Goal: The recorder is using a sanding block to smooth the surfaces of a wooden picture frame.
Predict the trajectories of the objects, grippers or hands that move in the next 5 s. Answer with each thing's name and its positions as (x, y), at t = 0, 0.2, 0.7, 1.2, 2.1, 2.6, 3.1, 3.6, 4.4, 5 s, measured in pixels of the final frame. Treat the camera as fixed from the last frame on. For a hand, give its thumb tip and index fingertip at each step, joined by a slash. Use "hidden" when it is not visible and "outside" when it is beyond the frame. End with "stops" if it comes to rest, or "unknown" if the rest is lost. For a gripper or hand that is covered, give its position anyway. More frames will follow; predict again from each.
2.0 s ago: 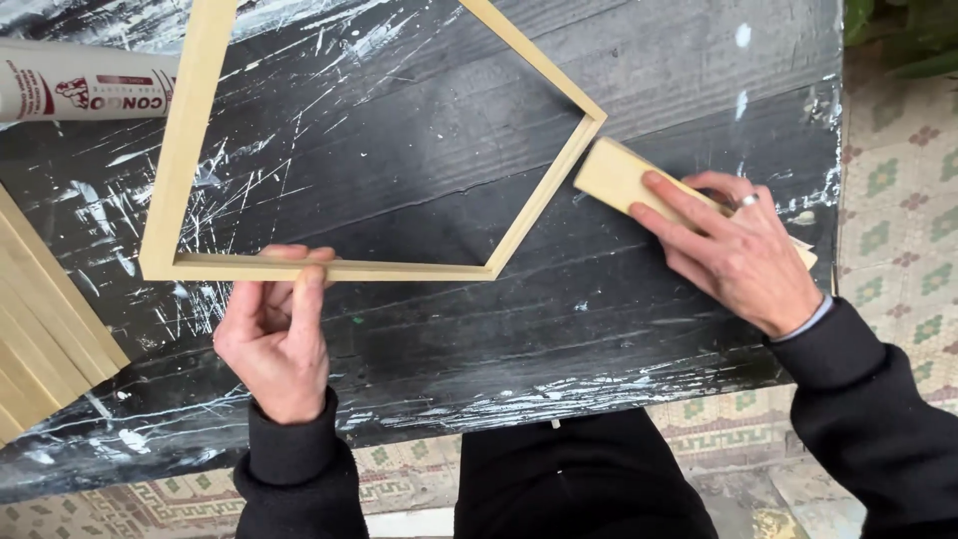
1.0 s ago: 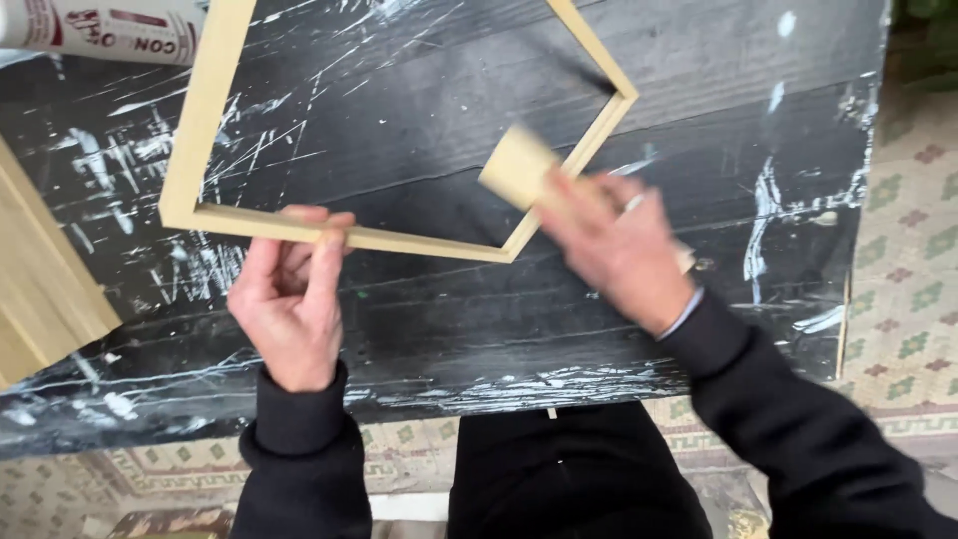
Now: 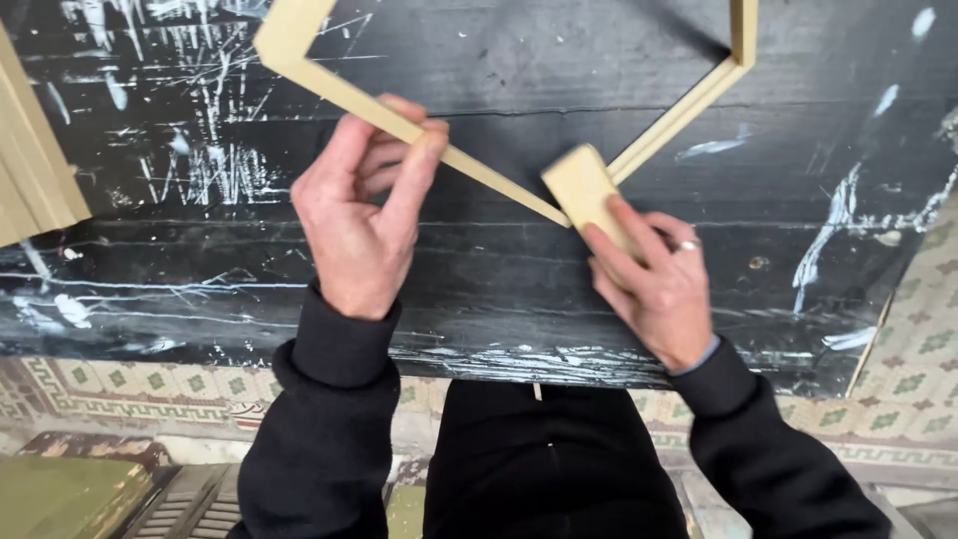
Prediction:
light wooden picture frame: (516, 67) (519, 78) (517, 74) (532, 3) (531, 29) (905, 86) (797, 123) (723, 133) (733, 124) (733, 122)
wooden sanding block: (603, 217) (609, 197) (646, 181) (766, 202) (837, 276) (675, 188) (623, 163) (600, 189) (591, 175) (591, 189)
left hand: (440, 134)/(425, 106) (443, 140)/(425, 111) (435, 140)/(421, 115) (451, 147)/(435, 111) (593, 253)/(578, 221) (677, 274)/(698, 183) (623, 313)/(612, 160) (554, 227)/(548, 182) (546, 224)/(548, 185) (543, 225)/(545, 187)
right hand: (610, 265)/(601, 223) (602, 251)/(598, 214) (624, 242)/(620, 198) (753, 257)/(770, 216) (810, 327)/(841, 288) (667, 258)/(671, 215) (608, 227)/(609, 167) (594, 250)/(583, 200) (583, 247)/(577, 187) (588, 253)/(572, 204)

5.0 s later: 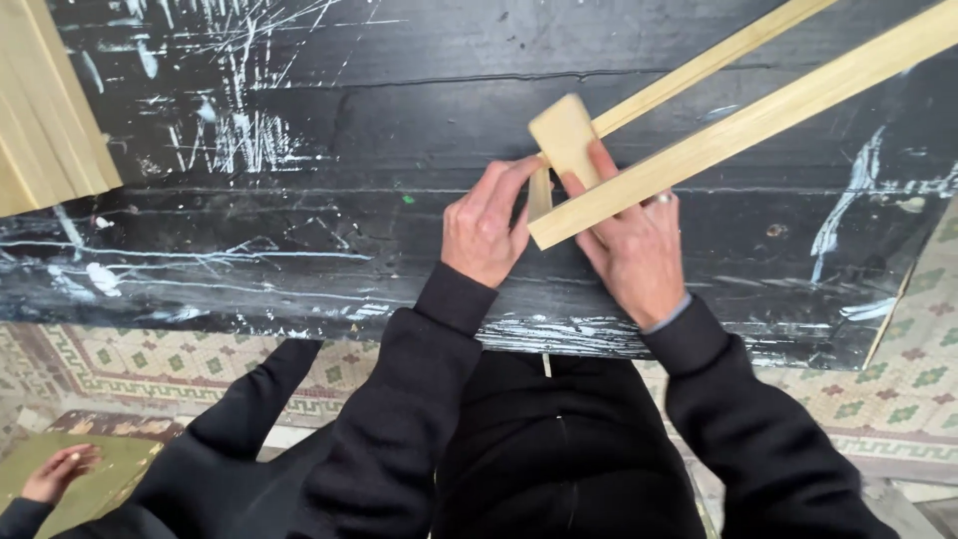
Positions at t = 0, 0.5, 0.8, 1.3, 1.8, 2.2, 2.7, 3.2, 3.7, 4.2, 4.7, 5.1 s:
light wooden picture frame: (726, 100) (729, 100) (735, 98) (759, 101) (762, 89) (775, 89) (777, 88) (784, 89) (790, 88) (772, 90) (747, 106) (755, 157)
wooden sanding block: (584, 165) (604, 136) (607, 135) (639, 155) (600, 173) (645, 154) (602, 172) (613, 137) (654, 152) (626, 146) (682, 141) (676, 156)
left hand: (534, 199)/(537, 160) (535, 198)/(537, 160) (536, 197)/(539, 157) (537, 193)/(543, 153) (544, 197)/(544, 153) (547, 196)/(542, 152) (561, 199)/(554, 148) (550, 199)/(550, 151) (552, 193)/(547, 147) (555, 196)/(550, 150) (554, 194)/(550, 163) (574, 180)/(583, 143)
right hand: (579, 230)/(564, 179) (590, 191)/(606, 128) (590, 201)/(600, 134) (628, 216)/(618, 159) (598, 236)/(578, 182) (634, 214)/(625, 158) (597, 233)/(582, 178) (593, 205)/(591, 144) (635, 210)/(633, 151) (598, 199)/(607, 149) (662, 203)/(668, 164) (655, 207)/(651, 159)

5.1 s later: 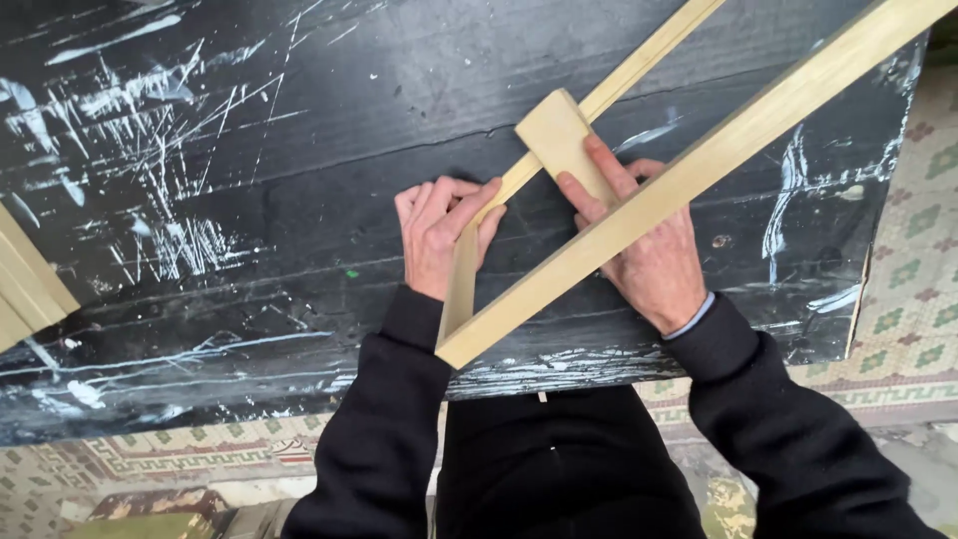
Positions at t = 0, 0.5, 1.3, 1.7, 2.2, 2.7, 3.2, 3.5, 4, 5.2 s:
light wooden picture frame: (659, 157) (655, 157) (652, 144) (664, 145) (655, 127) (651, 119) (638, 125) (631, 129) (624, 123) (622, 124)
wooden sanding block: (587, 172) (623, 115) (621, 177) (688, 104) (632, 139) (731, 38) (745, 65) (748, 58) (719, 76) (748, 58)
right hand: (583, 220)/(562, 181) (625, 167)/(604, 115) (617, 212)/(595, 177) (667, 166)/(667, 109) (621, 190)/(600, 143) (695, 63)/outside (727, 117)/(705, 81) (723, 120)/(709, 62) (702, 133)/(687, 87) (725, 110)/(711, 54)

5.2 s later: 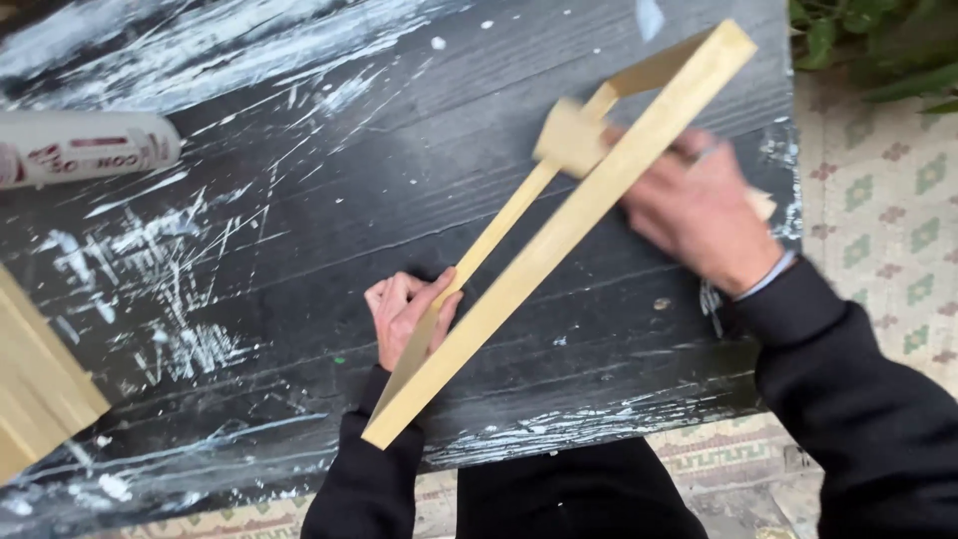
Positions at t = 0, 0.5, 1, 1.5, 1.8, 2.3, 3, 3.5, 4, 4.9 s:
light wooden picture frame: (554, 217) (554, 216) (578, 208) (579, 257) (539, 243) (454, 200) (446, 193) (444, 199) (451, 208) (429, 197)
wooden sanding block: (629, 165) (559, 208) (604, 166) (627, 340) (631, 282) (623, 183) (621, 184) (627, 206) (610, 223) (556, 259)
left hand: (457, 295)/(447, 266) (455, 297)/(444, 268) (453, 302)/(442, 273) (453, 345)/(434, 306) (439, 349)/(422, 323) (438, 343)/(410, 322) (440, 342)/(410, 337) (438, 342)/(409, 336) (437, 343)/(405, 342) (433, 350)/(388, 334)
right hand: (624, 204)/(596, 167) (563, 255)/(530, 222) (600, 176)/(592, 143) (634, 387)/(608, 348) (635, 328)/(611, 290) (625, 230)/(599, 189) (614, 238)/(589, 197) (622, 246)/(597, 208) (617, 279)/(593, 241) (574, 296)/(545, 263)

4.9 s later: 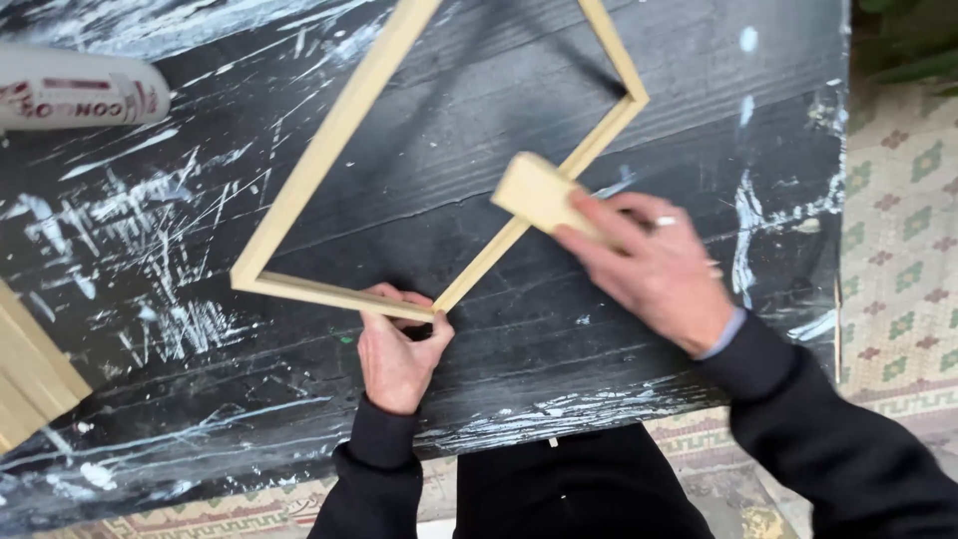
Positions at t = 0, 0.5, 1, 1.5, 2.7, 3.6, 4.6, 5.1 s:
light wooden picture frame: (445, 150) (465, 149) (455, 151) (452, 154) (459, 147) (468, 164) (467, 164) (474, 169)
wooden sanding block: (581, 219) (587, 167) (507, 261) (550, 186) (486, 275) (466, 291) (463, 304) (609, 252)
left hand: (443, 312)/(396, 294) (444, 310)/(399, 293) (447, 306)/(399, 289) (444, 304)/(400, 290) (446, 305)/(410, 291) (457, 316)/(408, 281) (459, 313)/(371, 263) (457, 322)/(399, 272)
right hand: (596, 260)/(571, 222) (589, 241)/(557, 200) (536, 299)/(502, 268) (551, 240)/(520, 208) (518, 313)/(481, 285) (487, 337)/(455, 307) (489, 347)/(457, 318) (603, 290)/(585, 255)

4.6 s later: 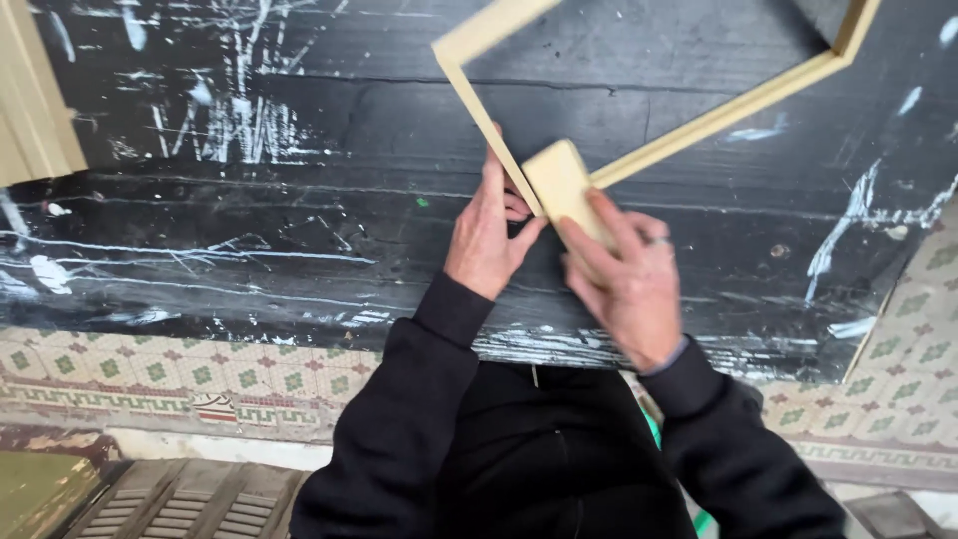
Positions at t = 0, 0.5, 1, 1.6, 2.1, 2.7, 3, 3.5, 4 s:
light wooden picture frame: (651, 63) (661, 70) (728, 37) outside outside (820, 202) (809, 207) (833, 197) (822, 197)
wooden sanding block: (576, 213) (771, 205) (850, 262) outside (815, 168) (746, 116) (767, 122) (712, 138) (766, 108)
left hand: (548, 224)/(489, 133) (547, 232)/(516, 155) (592, 339)/(559, 258) (792, 194)/(848, 62) (870, 185)/outside (683, 127)/(689, 92) (676, 124)/(686, 75) (679, 123)/(695, 51) (677, 128)/(695, 61)
right hand: (580, 267)/(572, 223) (730, 245)/(753, 199) (817, 300)/(860, 276) (918, 349)/outside (769, 236)/(811, 189) (702, 167)/(729, 113) (723, 191)/(737, 136) (687, 192)/(707, 139) (737, 162)/(769, 113)

